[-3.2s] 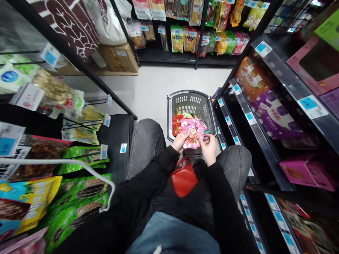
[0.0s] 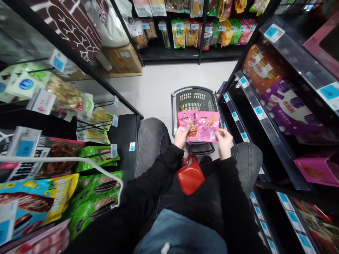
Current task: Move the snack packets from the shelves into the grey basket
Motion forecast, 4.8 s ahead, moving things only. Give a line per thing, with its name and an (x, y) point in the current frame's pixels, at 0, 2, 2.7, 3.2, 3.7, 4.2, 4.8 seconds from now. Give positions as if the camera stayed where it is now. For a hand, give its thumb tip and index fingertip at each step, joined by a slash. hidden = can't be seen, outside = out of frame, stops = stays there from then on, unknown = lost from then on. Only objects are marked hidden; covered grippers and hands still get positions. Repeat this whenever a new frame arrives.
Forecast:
pink snack packets: hidden hidden outside outside (212, 153) (203, 136) (207, 132)
right hand: (212, 132)/(212, 132) (304, 149)/(302, 147) outside outside (228, 144)/(227, 143) (212, 134)/(214, 130) (218, 133)/(222, 132)

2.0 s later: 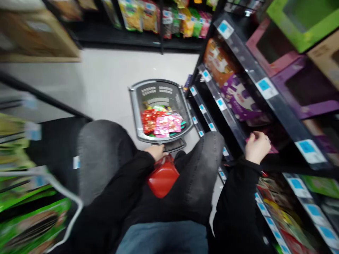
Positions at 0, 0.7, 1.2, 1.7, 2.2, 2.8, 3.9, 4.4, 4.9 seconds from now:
pink snack packets: hidden (272, 142) (285, 144) (180, 152) (171, 136) (174, 131) (149, 124) (163, 126) (159, 127)
left hand: (168, 154)/(164, 152) (166, 154)/(163, 150) (170, 155)/(163, 151) (161, 140)/(178, 146) unknown
right hand: (251, 134)/(250, 132) (277, 145)/(277, 145) (300, 156)/(294, 155) (194, 141)/(194, 139) (179, 132)/(182, 128) (185, 130)/(190, 128) unknown

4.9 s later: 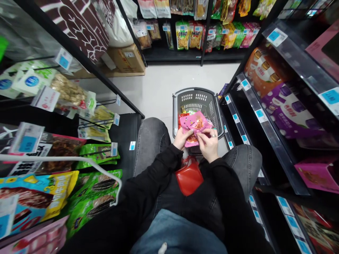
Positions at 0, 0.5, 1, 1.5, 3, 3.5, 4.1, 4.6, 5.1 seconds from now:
pink snack packets: (195, 127) (197, 129) (185, 124) (200, 134) (202, 125) (202, 125) (202, 125) hidden hidden
pink snack packets: hidden hidden hidden hidden hidden hidden (243, 156) (198, 130) (196, 124)
left hand: (192, 128)/(193, 125) (197, 133)/(194, 128) (181, 121)/(189, 125) (195, 131)/(203, 138) (204, 136)/(200, 135) (204, 138)/(201, 137) (204, 144)/(212, 138) (200, 138)/(199, 130) unknown
right hand: (198, 135)/(194, 134) (204, 132)/(210, 128) (217, 126)/(217, 129) (208, 130)/(207, 129) (322, 162)/(328, 160) unknown

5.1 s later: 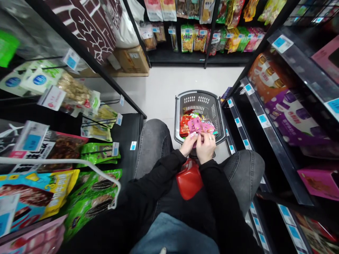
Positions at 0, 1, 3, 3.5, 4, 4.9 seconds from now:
pink snack packets: (199, 127) (187, 122) (200, 129) (200, 129) (200, 129) hidden
pink snack packets: hidden hidden hidden hidden outside (205, 141)
right hand: (201, 134)/(199, 133) (220, 128)/(221, 127) outside (330, 166)/(333, 164) outside (220, 134)/(216, 127)

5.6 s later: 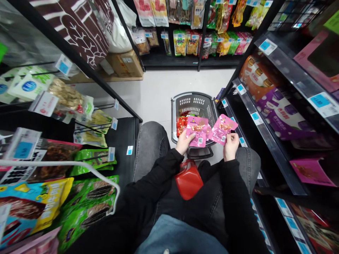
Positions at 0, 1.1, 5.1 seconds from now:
pink snack packets: (209, 131) (196, 136) (193, 129)
left hand: (196, 133)/(194, 129) (198, 137)/(199, 135) unknown
right hand: (226, 134)/(227, 136) (200, 141)/(203, 133) outside

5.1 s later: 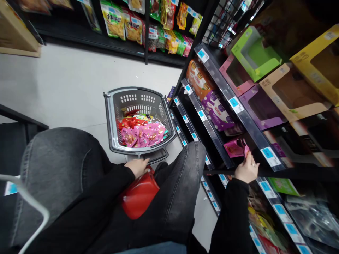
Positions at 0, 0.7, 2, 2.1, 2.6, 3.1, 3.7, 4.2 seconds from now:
pink snack packets: (246, 150) (150, 148) (142, 137) (127, 135) (135, 136) (131, 131) (140, 128) (137, 134)
right hand: (247, 157)/(248, 151) (155, 138)/(160, 130) (167, 135)/(172, 132) (164, 133)/(167, 130) (144, 145)/(147, 143) (131, 153)/(130, 152) (162, 132)/(164, 131) (143, 141)/(143, 137)

